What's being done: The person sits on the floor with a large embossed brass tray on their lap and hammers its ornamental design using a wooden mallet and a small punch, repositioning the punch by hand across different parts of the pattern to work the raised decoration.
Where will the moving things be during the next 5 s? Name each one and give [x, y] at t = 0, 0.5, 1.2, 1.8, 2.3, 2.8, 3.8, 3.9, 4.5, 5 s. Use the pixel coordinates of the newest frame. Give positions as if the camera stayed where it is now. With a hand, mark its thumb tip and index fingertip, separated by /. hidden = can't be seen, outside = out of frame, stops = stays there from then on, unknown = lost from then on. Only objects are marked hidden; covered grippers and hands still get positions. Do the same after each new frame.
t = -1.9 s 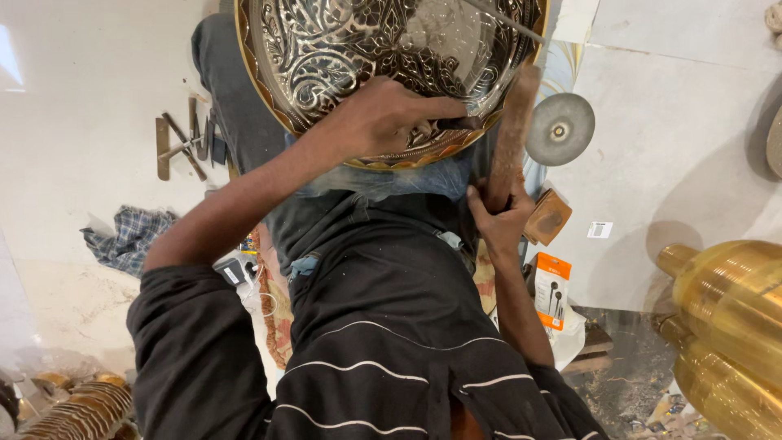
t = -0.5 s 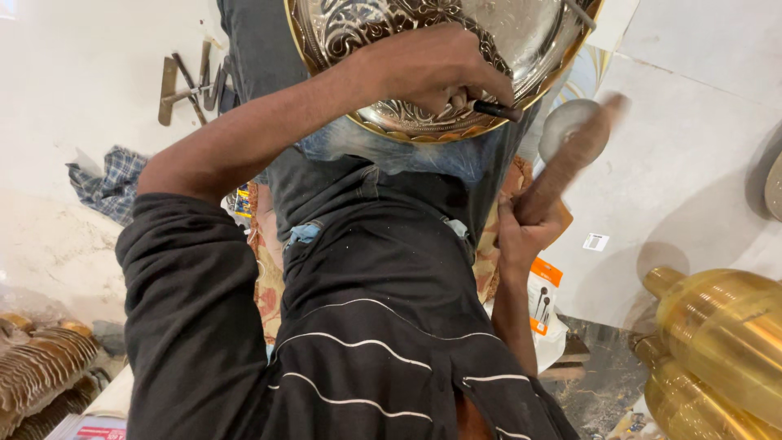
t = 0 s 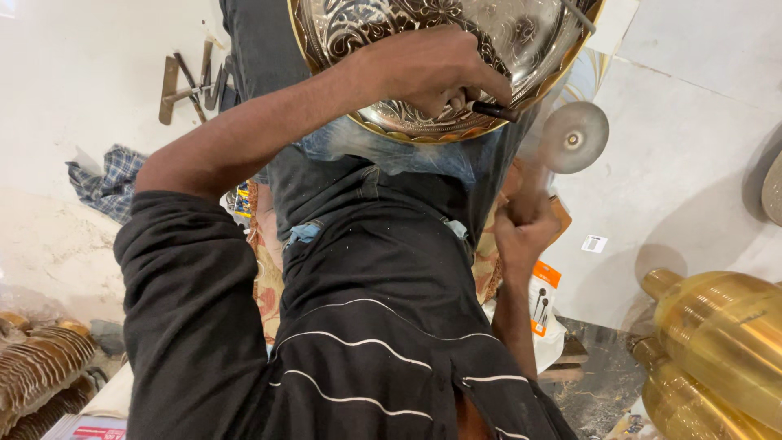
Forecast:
long wooden mallet stick: [544, 165] [559, 177] [523, 160] [555, 181] [522, 167] [539, 171] [522, 159] [553, 180] [519, 167] [551, 172]

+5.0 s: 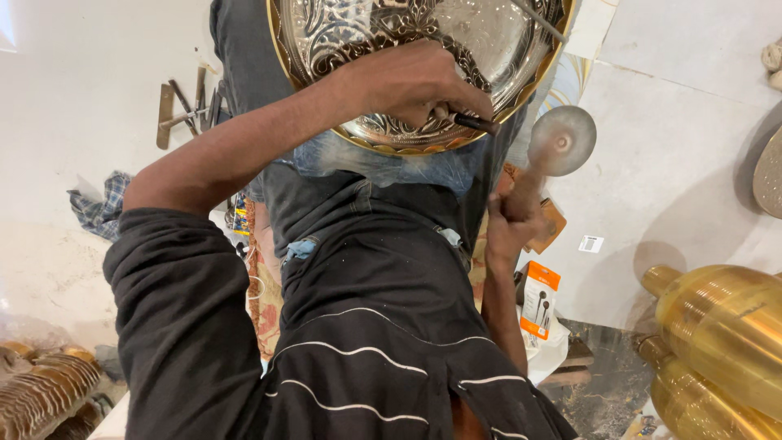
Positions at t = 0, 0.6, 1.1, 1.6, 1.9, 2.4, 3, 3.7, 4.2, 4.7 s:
long wooden mallet stick: [538, 174] [511, 166] [561, 187] [553, 192] [514, 158] [542, 175] [573, 203] [539, 131] [538, 93] [523, 70]
small dark metal punch: [470, 122] [465, 123] [472, 121] [473, 120] [471, 120] [475, 121] [484, 40] [463, 89] stops
left hand: [436, 114]/[493, 116] [425, 110]/[488, 113] [434, 107]/[498, 113] [428, 108]/[496, 111] [430, 108]/[496, 110] [436, 109]/[500, 112] [463, 80]/[499, 22] [423, 99]/[472, 64] [424, 93]/[472, 70] [422, 101]/[471, 67]
right hand: [496, 194]/[506, 201] [495, 201]/[512, 184] [498, 191]/[507, 193] [506, 193]/[514, 197] [496, 199]/[507, 196] [508, 192]/[517, 202] [487, 203]/[498, 206] [483, 178]/[499, 175] [522, 154]/[543, 145] [534, 151]/[556, 130]

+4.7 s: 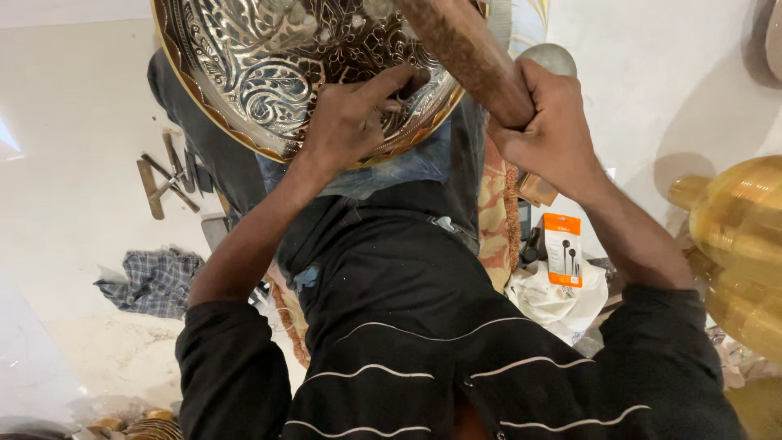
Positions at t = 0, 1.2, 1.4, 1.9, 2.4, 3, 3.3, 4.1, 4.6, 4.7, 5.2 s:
long wooden mallet stick: [462, 49] [430, 41] [418, 50] [424, 47] [429, 41] [412, 59] [469, 36] [446, 137] [429, 56] [424, 52] [398, 60]
small dark metal punch: [412, 86] [409, 90] [404, 94] [407, 95] [406, 89] [400, 97] [408, 91] [394, 80] [395, 88] [396, 85] hidden
left hand: [375, 109]/[408, 65] [378, 107]/[409, 68] [375, 108]/[410, 69] [374, 117]/[405, 78] [374, 116]/[399, 72] [371, 116]/[404, 68] [376, 114]/[404, 70] [383, 101]/[396, 64] [367, 108]/[391, 75] stops
right hand: [500, 127]/[515, 99] [478, 115]/[488, 95] [483, 119]/[492, 100] [487, 123]/[498, 100] [477, 105]/[487, 90] [479, 115]/[489, 94] [474, 106]/[483, 93] [410, 217]/[419, 191] [472, 152]/[478, 126] [475, 134]/[483, 106] [501, 112]/[504, 85]

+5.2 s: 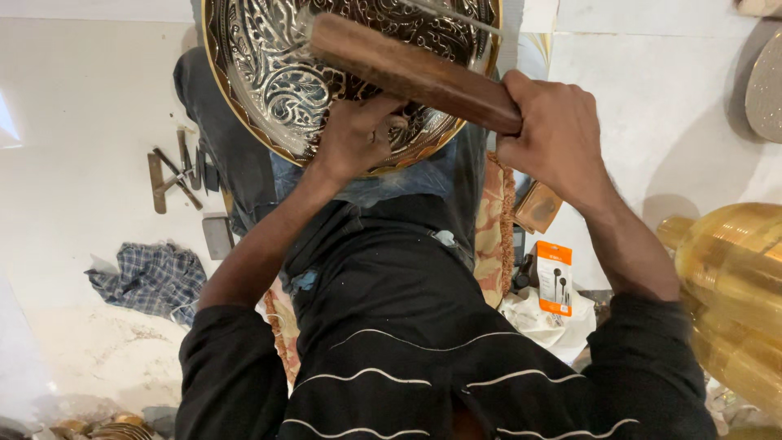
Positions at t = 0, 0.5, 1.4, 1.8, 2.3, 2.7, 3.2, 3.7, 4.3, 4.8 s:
long wooden mallet stick: [418, 76] [419, 70] [519, 59] [478, 57] [500, 64] [507, 63] [450, 77] [451, 85] [494, 82] [575, 75]
small dark metal punch: hidden hidden [417, 104] [420, 104] [421, 108] [422, 109] [424, 112] [421, 116] [371, 76] [381, 88]
left hand: [381, 120]/[408, 86] [386, 120]/[412, 86] [382, 124]/[413, 86] [385, 126]/[414, 87] [387, 127]/[421, 88] [380, 127]/[421, 90] [384, 125]/[422, 94] [380, 124]/[423, 99] [360, 99]/[379, 78] [373, 105]/[377, 65]
right hand: [510, 132]/[515, 108] [502, 138]/[509, 109] [499, 120]/[512, 113] [496, 131]/[508, 127] [492, 136]/[497, 115] [488, 138]/[497, 124] [492, 157]/[505, 138] [489, 159]/[496, 139] [469, 168]/[480, 161] [467, 158]/[481, 154]

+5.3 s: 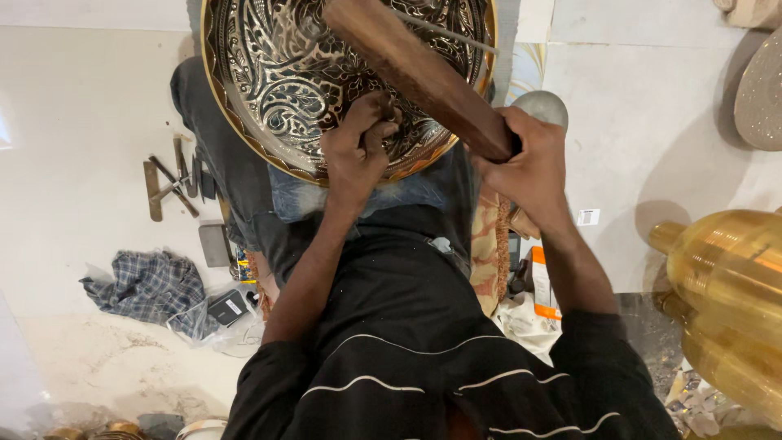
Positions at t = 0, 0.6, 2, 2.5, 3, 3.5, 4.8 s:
long wooden mallet stick: [423, 78] [391, 93] [357, 72] [363, 89] [369, 93] [364, 81] [399, 45]
left hand: [376, 120]/[386, 96] [370, 128]/[383, 108] [368, 128]/[377, 99] [370, 129]/[380, 99] [366, 130]/[382, 102] [364, 130]/[380, 101] [370, 132]/[385, 102]
right hand: [475, 153]/[481, 123] [507, 141]/[513, 105] [481, 140]/[490, 104] [485, 138]/[488, 104] [483, 144]/[484, 110] [483, 136]/[485, 103] [467, 127]/[470, 90]

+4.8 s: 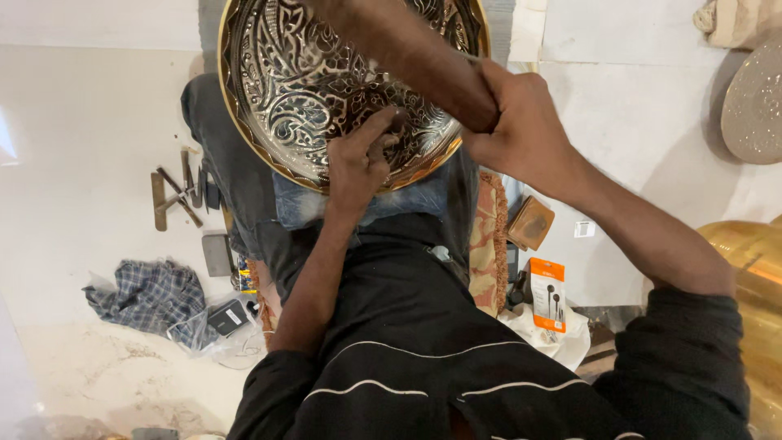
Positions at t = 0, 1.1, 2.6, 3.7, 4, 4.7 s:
long wooden mallet stick: [403, 51] [412, 50] [381, 117] [383, 68] [329, 44] [361, 89]
small dark metal punch: [397, 120] [390, 125] hidden [384, 119] [380, 124] hidden
left hand: [374, 139]/[389, 109] [373, 142]/[385, 114] [377, 146]/[384, 126] [376, 131]/[384, 101] [378, 129]/[379, 102] [374, 127]/[379, 107]
right hand: [470, 130]/[472, 94] [469, 119]/[483, 92] [486, 151]/[486, 120] [472, 142]/[481, 113] [459, 133]/[462, 85] [488, 111]/[481, 84]

